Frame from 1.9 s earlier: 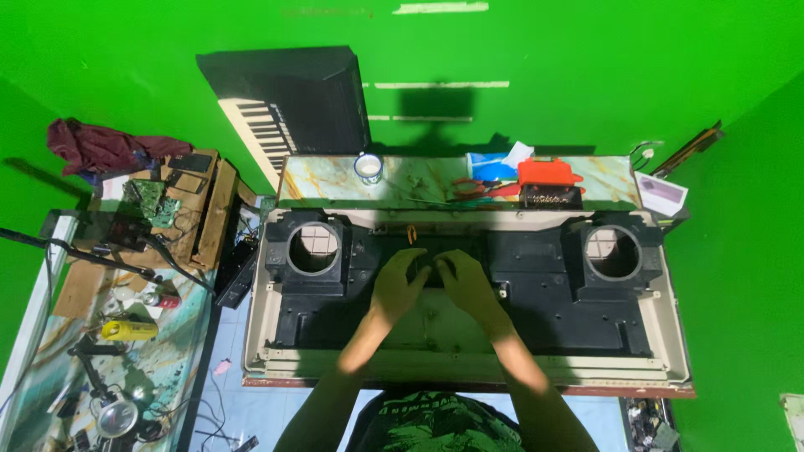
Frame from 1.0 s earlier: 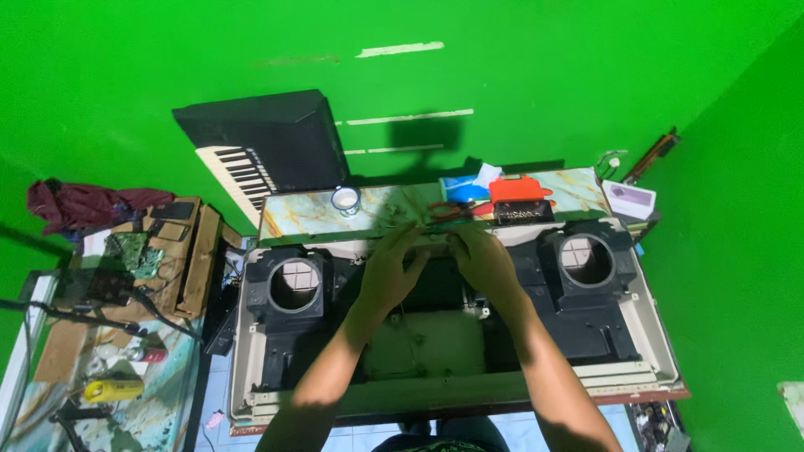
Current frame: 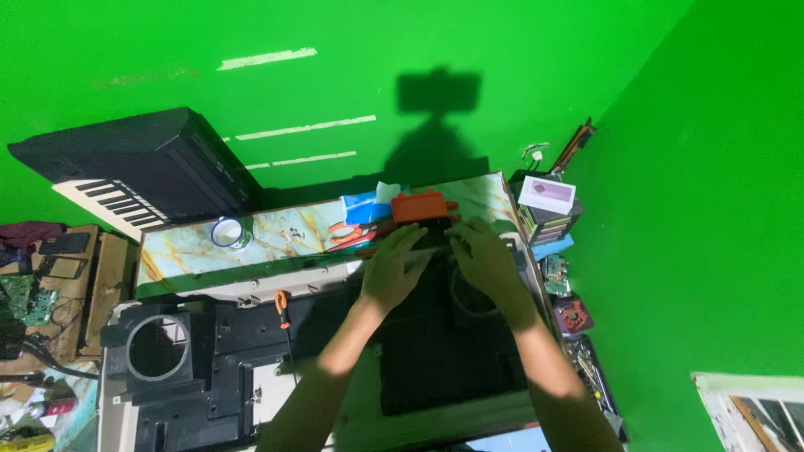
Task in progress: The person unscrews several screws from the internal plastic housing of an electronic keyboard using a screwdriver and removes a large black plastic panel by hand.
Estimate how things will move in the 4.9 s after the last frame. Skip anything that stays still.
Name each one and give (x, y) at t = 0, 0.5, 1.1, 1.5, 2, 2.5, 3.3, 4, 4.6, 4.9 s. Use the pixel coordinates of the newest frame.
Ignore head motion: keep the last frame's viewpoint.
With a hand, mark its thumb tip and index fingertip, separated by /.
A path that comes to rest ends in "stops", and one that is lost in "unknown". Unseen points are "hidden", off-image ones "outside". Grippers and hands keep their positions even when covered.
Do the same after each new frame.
left hand: (426, 258)/(422, 228) (414, 243)/(408, 220) (416, 250)/(411, 230) (417, 257)/(413, 236) (420, 267)/(415, 241) (453, 290)/(450, 265) (462, 324)/(462, 304) (491, 327)/(487, 299) (496, 329)/(495, 310) (486, 323)/(484, 305)
right hand: (454, 243)/(449, 233) (436, 228)/(434, 221) (431, 243)/(430, 237) (432, 251)/(432, 244) (437, 251)/(437, 237) (464, 270)/(466, 248) (499, 314)/(499, 291) (493, 337)/(507, 308) (498, 373)/(502, 358) (505, 351)/(514, 334)

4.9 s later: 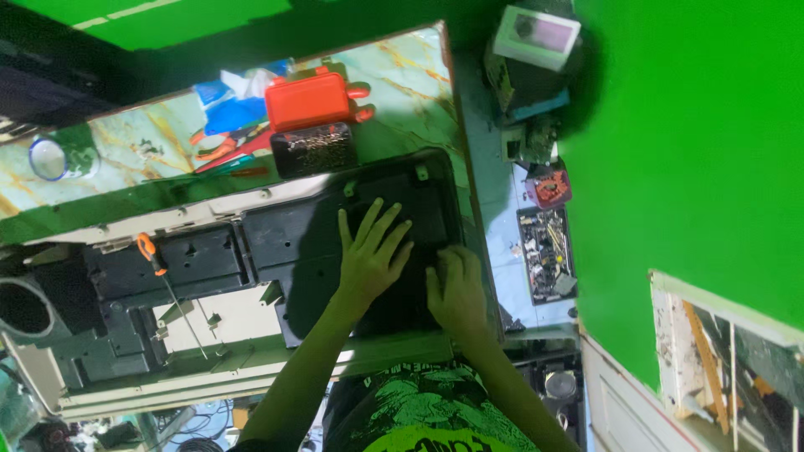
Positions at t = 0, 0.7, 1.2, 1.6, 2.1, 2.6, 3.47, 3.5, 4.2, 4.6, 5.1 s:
left hand: (409, 243)/(407, 224) (378, 236)/(381, 216) (375, 243)/(384, 228) (382, 240)/(388, 216) (388, 259)/(390, 233) (385, 290)/(386, 262) (399, 329)/(399, 312) (399, 330)/(400, 313) (388, 323)/(384, 311) (373, 322)/(369, 308) (343, 324)/(340, 311)
right hand: (430, 270)/(443, 252) (420, 238)/(422, 199) (427, 244)/(424, 206) (428, 240)/(416, 203) (415, 255)/(413, 220) (404, 287)/(405, 253) (407, 327)/(406, 309) (407, 329)/(406, 311) (403, 328)/(398, 309) (395, 326)/(380, 306) (356, 330)/(349, 311)

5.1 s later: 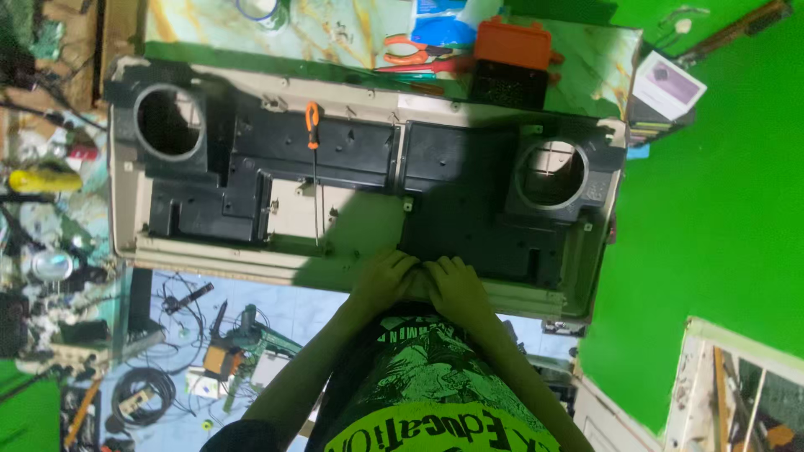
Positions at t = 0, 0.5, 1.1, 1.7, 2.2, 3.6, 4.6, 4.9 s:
black plastic panel with round speaker opening: (492, 201) (492, 201) (492, 201) (473, 202) (475, 204) (487, 189) (482, 200) (473, 202)
left hand: (415, 272)/(416, 260) (416, 259)/(419, 248) (458, 203)/(461, 189) (426, 193)/(417, 168) (432, 192)/(420, 166) (435, 169)/(424, 151) (426, 175)/(415, 158) (418, 179)/(408, 161)
right hand: (429, 282)/(426, 262) (427, 275)/(431, 256) (479, 215)/(484, 198) (473, 195)/(488, 177) (481, 188)/(486, 172) (493, 173)/(494, 161) (490, 176)/(491, 163) (484, 176)/(485, 160)

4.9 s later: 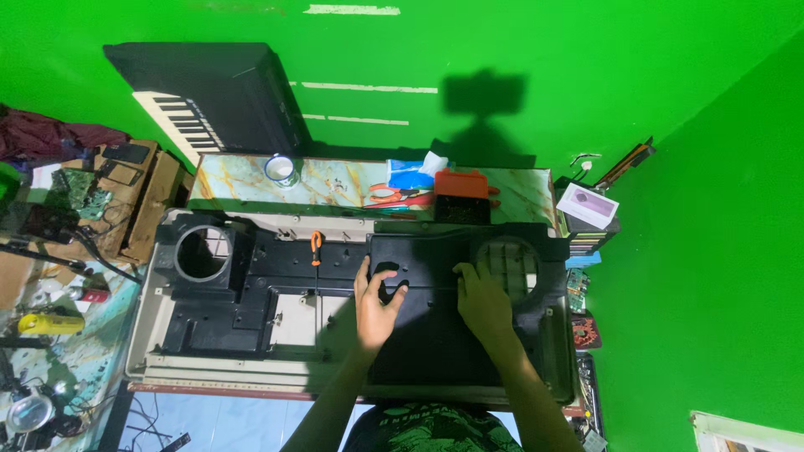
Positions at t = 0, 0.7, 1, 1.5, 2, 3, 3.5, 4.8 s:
black plastic panel with round speaker opening: (452, 301) (407, 303) (391, 323) (367, 370) (326, 418) outside outside (36, 416)
left hand: (404, 289)/(394, 274) (354, 306)/(338, 295) (341, 338)/(321, 331) (323, 399)/(299, 398) outside outside outside outside
right hand: (459, 280)/(458, 268) (403, 284)/(398, 274) (384, 304)/(377, 295) (354, 354)/(345, 343) (305, 407)/(294, 401) outside outside (11, 410)/(3, 408)

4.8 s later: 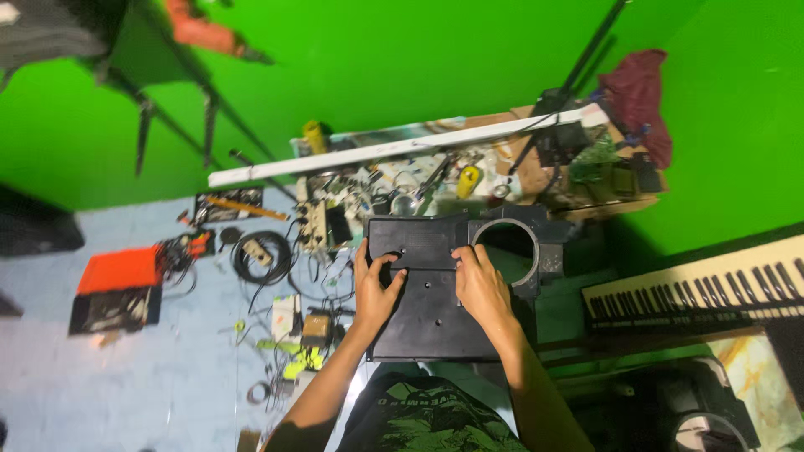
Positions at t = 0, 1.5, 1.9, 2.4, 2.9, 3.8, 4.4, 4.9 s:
black plastic panel with round speaker opening: (455, 282) (475, 243) (469, 245) (459, 238) (456, 234) (452, 233) (451, 228) (452, 221)
left hand: (405, 270)/(394, 256) (445, 232)/(441, 218) (452, 244)/(449, 229) (450, 241)/(448, 227) (448, 239)/(446, 228) (447, 238)/(446, 227) (442, 231)/(444, 223) (443, 223)/(444, 217)
right hand: (459, 265)/(458, 256) (480, 229)/(480, 222) (468, 228)/(467, 221) (455, 224)/(453, 219) (452, 222)/(450, 219) (447, 217)/(444, 210) (444, 212)/(444, 207) (445, 211)/(450, 201)

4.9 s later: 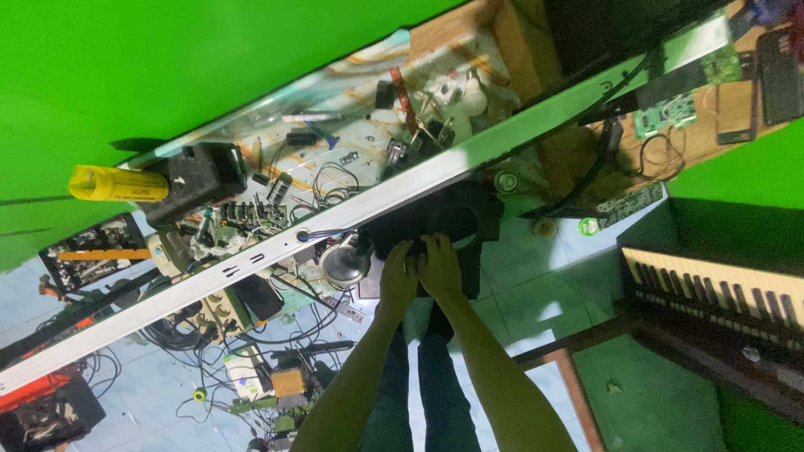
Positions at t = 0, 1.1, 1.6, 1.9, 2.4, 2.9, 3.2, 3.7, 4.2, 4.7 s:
black plastic panel with round speaker opening: (427, 236) (427, 269) stops
left hand: (414, 245)/(414, 229) (401, 311)/(392, 262) (440, 339)/(439, 287) (507, 377)/(517, 321) outside outside outside outside outside outside
right hand: (413, 239)/(416, 215) (461, 322)/(497, 281) (494, 354)/(564, 324) (563, 398)/(647, 384) outside outside outside outside outside outside

